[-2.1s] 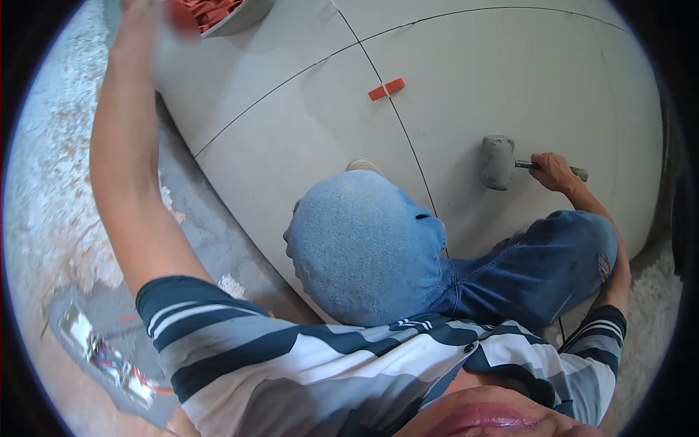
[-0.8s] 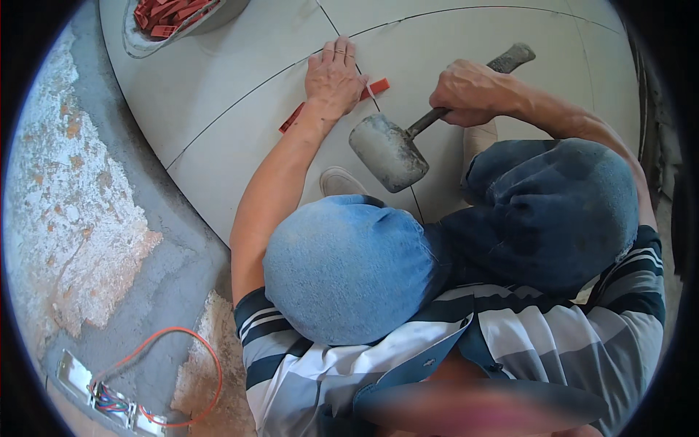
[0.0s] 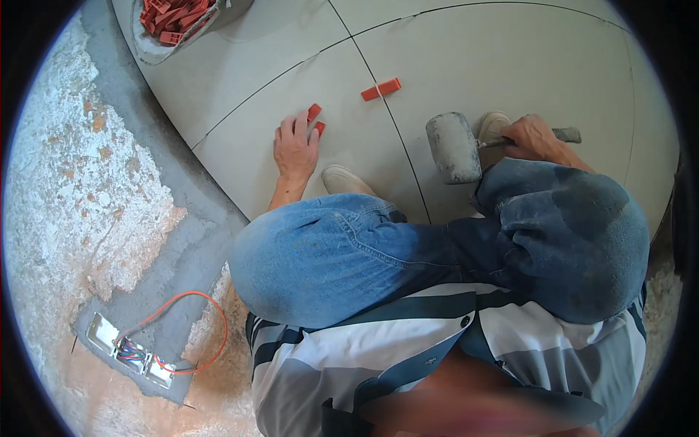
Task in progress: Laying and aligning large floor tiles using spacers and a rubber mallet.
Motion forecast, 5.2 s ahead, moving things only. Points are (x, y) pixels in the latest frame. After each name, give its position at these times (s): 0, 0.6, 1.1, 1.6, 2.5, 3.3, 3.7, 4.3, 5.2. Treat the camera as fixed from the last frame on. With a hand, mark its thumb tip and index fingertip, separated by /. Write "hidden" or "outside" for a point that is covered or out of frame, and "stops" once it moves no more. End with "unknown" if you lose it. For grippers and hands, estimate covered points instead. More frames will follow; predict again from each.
rubber mallet: (478, 144) (481, 136) (482, 133) (482, 132) (481, 132) (485, 129) (485, 122) (481, 123) (465, 118)
red leveling wedge: (311, 114) (326, 82) (321, 79) (339, 64) (349, 63) (354, 64) (323, 79) (313, 60) (319, 63)
red leveling wedge: (318, 130) (347, 119) stops
left hand: (314, 130)/(306, 111) (328, 87)/(318, 84) (331, 82)/(315, 82) (341, 77)/(333, 69) (347, 70)/(348, 60) (344, 76)/(353, 64) (332, 86)/(323, 75) (327, 60)/(304, 63) (331, 81)/(311, 53)
right hand: (509, 146)/(514, 140) (512, 144)/(513, 137) (511, 141)/(511, 135) (511, 141)/(513, 136) (510, 141)/(513, 136) (511, 140)/(514, 136) (509, 138)/(511, 136) (509, 133)/(512, 128) (343, 72)/(321, 47)

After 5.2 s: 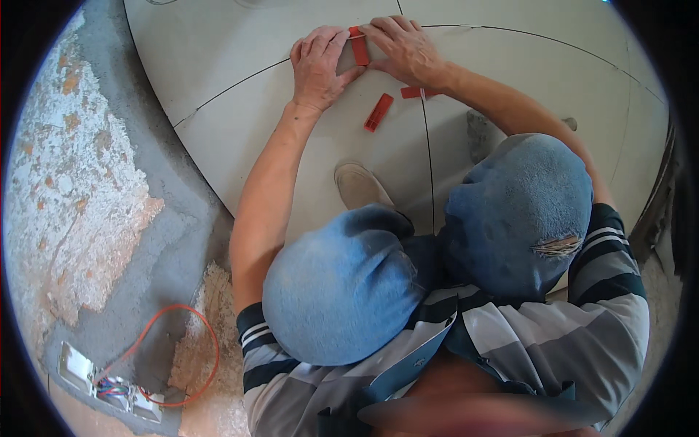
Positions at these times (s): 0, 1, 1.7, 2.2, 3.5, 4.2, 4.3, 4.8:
left hand: (360, 68)/(350, 33) (360, 55)/(349, 34) outside outside (205, 117)/(201, 118) (209, 126)/(196, 120) (208, 117)/(200, 115) (203, 107)/(192, 125)
right hand: (375, 62)/(362, 30) (372, 51)/(361, 31) (426, 58)/(408, 36) (444, 62)/(425, 39) (460, 55)/(437, 31) (461, 54)/(437, 32) (461, 53)/(437, 32) (466, 54)/(444, 35)

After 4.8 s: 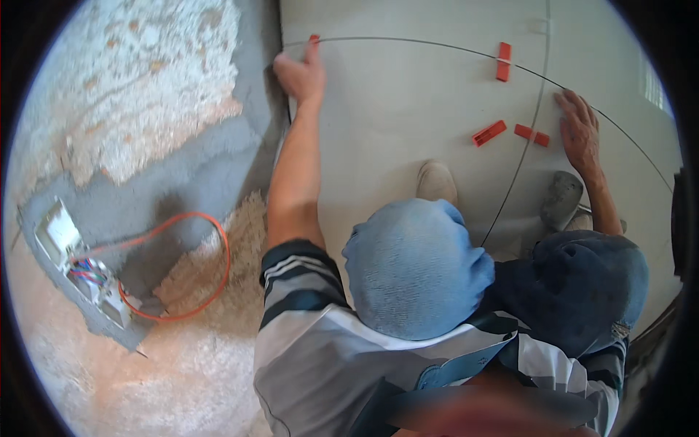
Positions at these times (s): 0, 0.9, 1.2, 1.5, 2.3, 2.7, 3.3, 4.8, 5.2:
red leveling wedge: (313, 43) (300, 64) (292, 64) (313, 46) (331, 42) stops
red leveling wedge: hidden hidden hidden hidden hidden hidden outside (632, 191) (639, 155)
left hand: (315, 44)/(294, 55) (288, 65)/(291, 76) (290, 64)/(288, 77) (290, 40)/(296, 60) outside outside unknown
right hand: (571, 122)/(563, 96) (594, 37)/(597, 29) (590, 33)/(592, 24) (592, 27)/(596, 23) (621, 142)/(621, 133) (593, 142)/(601, 123) (617, 147)/(629, 131) (637, 201)/(641, 193) (632, 166)/(636, 154)

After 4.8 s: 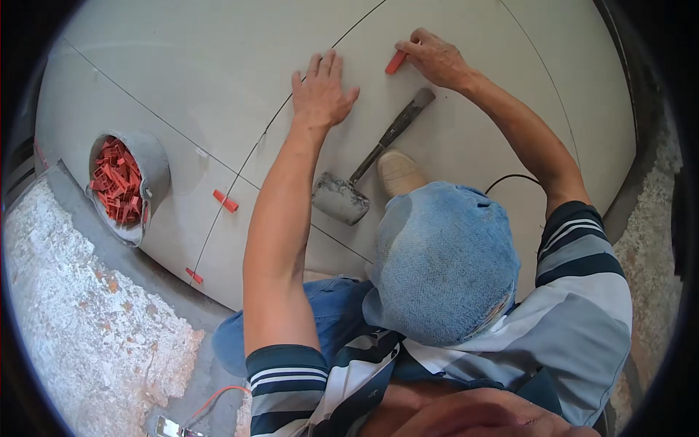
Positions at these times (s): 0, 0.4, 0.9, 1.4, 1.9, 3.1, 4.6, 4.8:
red leveling wedge: (396, 61) (354, 39) outside outside outside outside hidden hidden
red leveling wedge: hidden hidden hidden hidden (312, 115) (312, 115) (281, 150) (263, 151)
left hand: (351, 94)/(338, 60) (345, 75)/(331, 43) (331, 102)/(314, 70) (334, 105)/(315, 71) (277, 69)/(264, 46) (277, 54)/(263, 47) (255, 150)/(241, 156) (251, 154)/(241, 156)
right hand: (410, 55)/(403, 46) (365, 56)/(353, 46) outside outside outside outside (297, 152)/(288, 144) (286, 155)/(278, 147)

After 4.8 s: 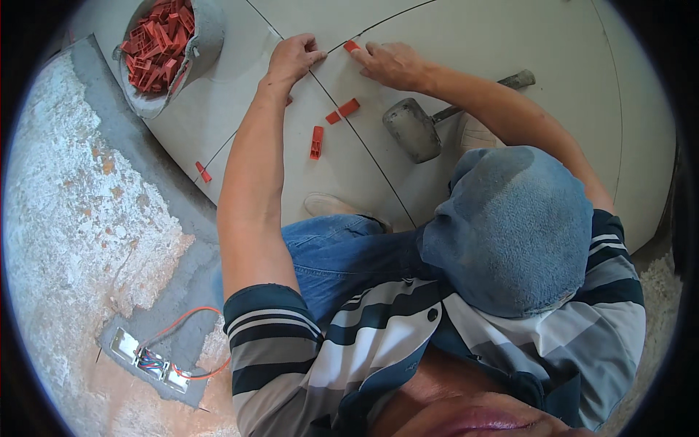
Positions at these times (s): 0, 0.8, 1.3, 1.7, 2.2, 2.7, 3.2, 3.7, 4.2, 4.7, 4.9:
red leveling wedge: (354, 49) (368, 42) (376, 38) (378, 38) (353, 31) (354, 33) (351, 26) (356, 36) stops
red leveling wedge: hidden hidden hidden hidden hidden hidden hidden hidden (268, 1) (310, 11) (300, 22)
left hand: (325, 54)/(312, 53) (309, 61)/(297, 63) (315, 65)/(295, 68) (333, 56)/(319, 54) (356, 47)/(347, 40) (368, 58)/(352, 43) (365, 45)/(348, 37) (166, 38)/(158, 44) (268, 11)/(277, 12) (290, 30)/(281, 44) (291, 27)/(284, 38)
right hand: (368, 67)/(362, 56) (313, 50)/(315, 38) (380, 59)/(376, 54) (388, 54)/(377, 48) (371, 52)/(362, 39) (378, 47)/(356, 30) (370, 44)/(356, 30) (415, 64)/(411, 50) (292, 14)/(290, 4) (316, 10)/(318, 0) (305, 20)/(306, 10)

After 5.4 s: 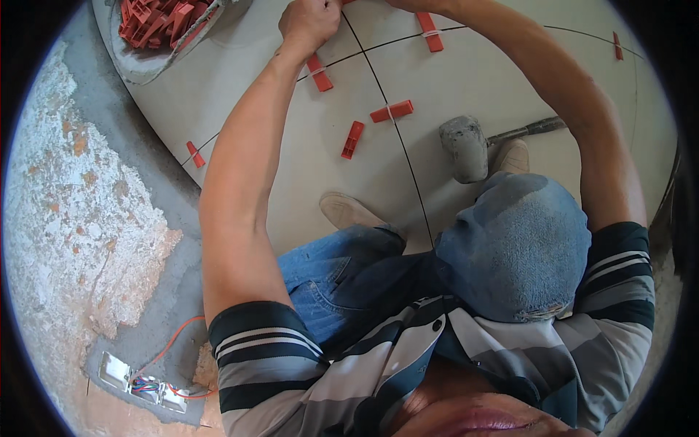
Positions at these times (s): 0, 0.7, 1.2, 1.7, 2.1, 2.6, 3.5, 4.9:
rubber mallet: (487, 141) (487, 141) (487, 141) (487, 141) (485, 136) (498, 135) (563, 120) (576, 180)
gray bucket of red wedges: (173, 28) (173, 28) (173, 28) (173, 28) (173, 28) (173, 28) outside hidden
red leveling wedge: (353, 139) (353, 139) (353, 139) (353, 139) (350, 114) hidden hidden hidden
left hand: outside/(330, 9) outside/(349, 9) (372, 12)/(361, 17) (367, 17)/(353, 15) (368, 137)/(372, 96) (377, 113)/(392, 97) (142, 55)/(142, 70) unknown
right hand: outside outside outside outside (500, 138)/(503, 121) (499, 137)/(500, 132) (557, 115)/(557, 110) (569, 179)/(571, 174)

